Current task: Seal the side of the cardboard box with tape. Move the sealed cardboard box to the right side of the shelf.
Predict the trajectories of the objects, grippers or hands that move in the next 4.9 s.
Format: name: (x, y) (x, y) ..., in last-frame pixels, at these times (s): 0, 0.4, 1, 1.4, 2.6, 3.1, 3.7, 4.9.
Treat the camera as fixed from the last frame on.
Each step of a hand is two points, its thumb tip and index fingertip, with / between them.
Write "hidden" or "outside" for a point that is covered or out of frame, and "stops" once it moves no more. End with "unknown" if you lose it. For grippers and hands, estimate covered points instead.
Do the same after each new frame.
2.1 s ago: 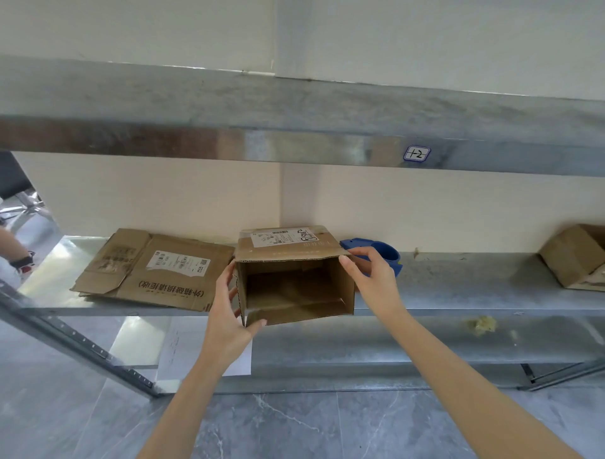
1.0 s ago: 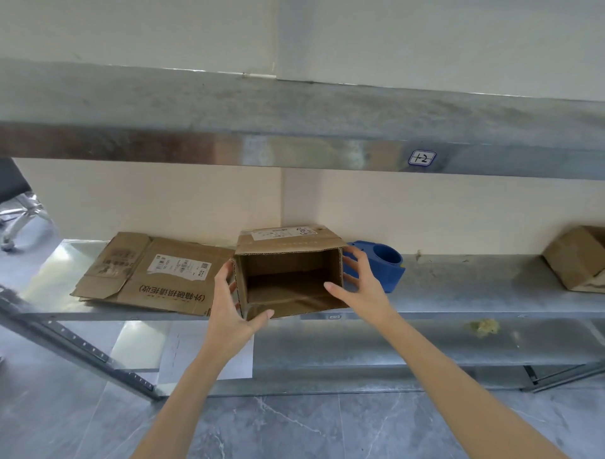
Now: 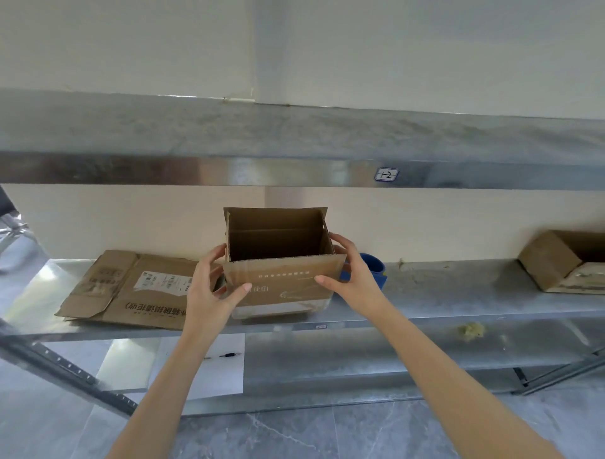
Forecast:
brown cardboard box with white print: (281, 265) (358, 242) (494, 244) (503, 257) stops
left hand: (249, 286)/(227, 247) (341, 260)/(324, 219) (502, 261)/(480, 223) (506, 268)/(491, 234) (488, 258)/(438, 237) (282, 310)/(236, 278) (140, 292)/(101, 268) (120, 287)/(99, 260)
right hand: (316, 277)/(330, 235) (409, 259)/(425, 219) (565, 262)/(579, 220) (565, 267)/(578, 234) (519, 237)/(504, 207) (339, 267)/(324, 227) (201, 262)/(195, 230) (175, 298)/(209, 270)

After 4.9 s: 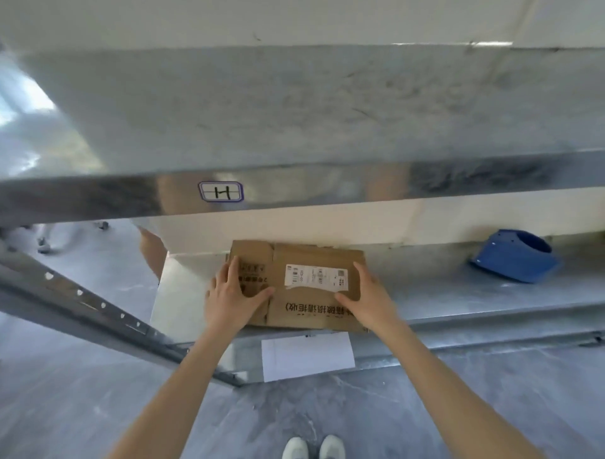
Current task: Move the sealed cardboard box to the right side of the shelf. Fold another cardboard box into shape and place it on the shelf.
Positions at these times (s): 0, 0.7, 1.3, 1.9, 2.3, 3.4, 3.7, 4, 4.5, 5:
brown cardboard box with white shipping label: (298, 285) (360, 272) (449, 262) (463, 260) (442, 267) (439, 270) (433, 272) (425, 271) stops
left hand: (272, 286)/(234, 255) (335, 298)/(286, 230) (412, 298)/(390, 235) (422, 266)/(388, 225) (390, 257)/(380, 233) (388, 270)/(374, 225) (381, 272)/(380, 252) (372, 272)/(370, 252) (366, 270)/(364, 251) (370, 272)/(368, 254)
right hand: (332, 294)/(355, 260) (392, 281)/(436, 235) (476, 277)/(495, 246) (504, 237)/(499, 214) (479, 243)/(477, 230) (460, 259)/(474, 213) (461, 261)/(454, 242) (453, 259)/(446, 239) stops

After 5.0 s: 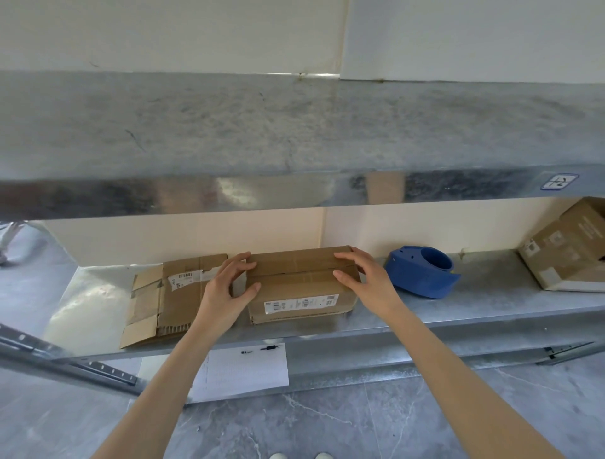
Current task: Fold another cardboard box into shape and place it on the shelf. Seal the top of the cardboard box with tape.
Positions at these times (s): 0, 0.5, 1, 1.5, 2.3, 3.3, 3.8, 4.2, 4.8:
blue tape dispenser: (422, 271) (422, 271) (411, 271) (416, 270) (418, 265) (334, 263) (308, 273) stops
left hand: (258, 286)/(257, 268) (299, 280)/(299, 260) (314, 271)/(312, 254) (316, 273)/(314, 263) (292, 275)/(288, 251) (268, 288)/(272, 274) (266, 281)/(262, 265) (266, 260)/(282, 243) (268, 261)/(277, 258)
right hand: (335, 273)/(333, 256) (336, 270)/(336, 249) (413, 276)/(409, 245) (412, 282)/(403, 245) (409, 272)/(408, 239) (329, 272)/(317, 231) (308, 284)/(289, 247) (310, 285)/(291, 251) (311, 286)/(293, 250)

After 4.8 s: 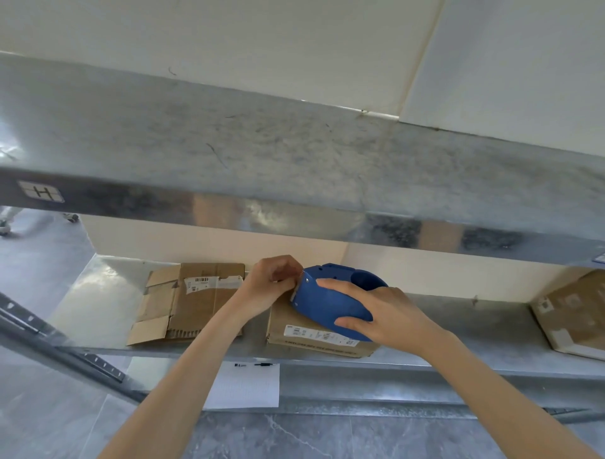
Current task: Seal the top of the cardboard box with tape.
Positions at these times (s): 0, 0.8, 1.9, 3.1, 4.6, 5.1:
brown cardboard box with white shipping label: (319, 323) (319, 323) (319, 323) (319, 323) (327, 319) (331, 321)
blue tape dispenser: (338, 300) (368, 305) (390, 319) (388, 310) stops
left hand: (290, 280)/(302, 279) (245, 266)/(246, 264) (272, 294)/(264, 278) (283, 281)/(269, 286) (273, 296)/(262, 293) (331, 335)/(319, 274)
right hand: (336, 314)/(326, 276) (365, 313)/(352, 276) (372, 305)/(354, 287) (362, 296)/(347, 286) stops

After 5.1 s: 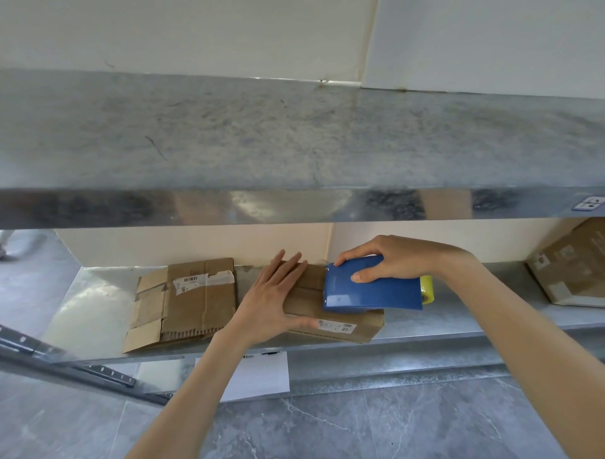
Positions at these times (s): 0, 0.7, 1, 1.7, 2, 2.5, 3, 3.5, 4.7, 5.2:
brown cardboard box with white shipping label: (321, 304) (322, 303) (317, 300) (326, 301) (327, 303) (318, 293) (319, 294) (319, 296) (318, 296) (308, 299)
blue tape dispenser: (375, 285) (379, 290) (426, 292) (441, 305) (428, 310) (394, 287) (389, 287) (398, 289) stops
left hand: (321, 318)/(306, 258) (308, 321)/(301, 262) (299, 324)/(293, 261) (301, 325)/(297, 260) (302, 328)/(299, 262) (298, 321)/(287, 258) (298, 322)/(285, 260) (297, 325)/(284, 261) (299, 323)/(285, 259) (302, 320)/(297, 263)
right hand: (348, 275)/(333, 266) (364, 299)/(338, 266) (410, 302)/(382, 268) (423, 316)/(398, 281) (408, 323)/(380, 289) (383, 302)/(385, 253) (374, 301)/(379, 261) (358, 272)/(359, 259) (381, 270)/(373, 257) (324, 285)/(322, 254)

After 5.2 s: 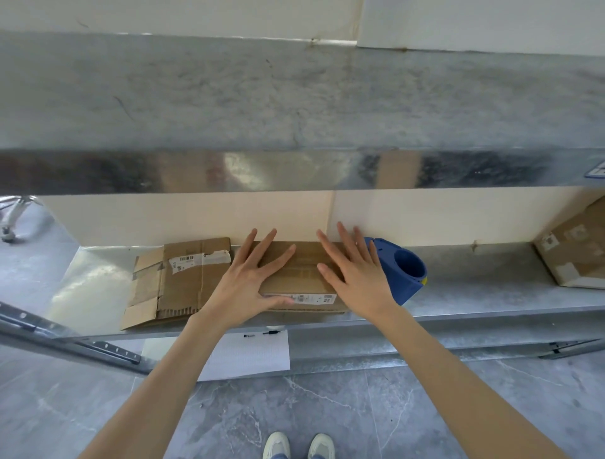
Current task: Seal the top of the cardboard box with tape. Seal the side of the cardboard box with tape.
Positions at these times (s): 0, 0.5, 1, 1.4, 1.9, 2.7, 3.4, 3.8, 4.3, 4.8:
brown cardboard box with white shipping label: (301, 276) (296, 277) (294, 276) (292, 277) (291, 276) (294, 276) (289, 267) (289, 267) (309, 270) (307, 270)
left hand: (297, 299)/(292, 242) (291, 298)/(288, 243) (283, 302)/(280, 245) (279, 300)/(284, 254) (278, 302)/(279, 249) (278, 303)/(267, 242) (258, 273)/(243, 238) (279, 280)/(264, 252) (299, 296)/(278, 265) (299, 311)/(275, 276)
right hand: (319, 264)/(318, 233) (319, 280)/(305, 257) (314, 294)/(302, 257) (314, 293)/(298, 259) (311, 294)/(303, 253) (310, 295)/(312, 246) (324, 313)/(314, 249) (330, 303)/(313, 256) (352, 281)/(332, 241) (381, 281)/(370, 243)

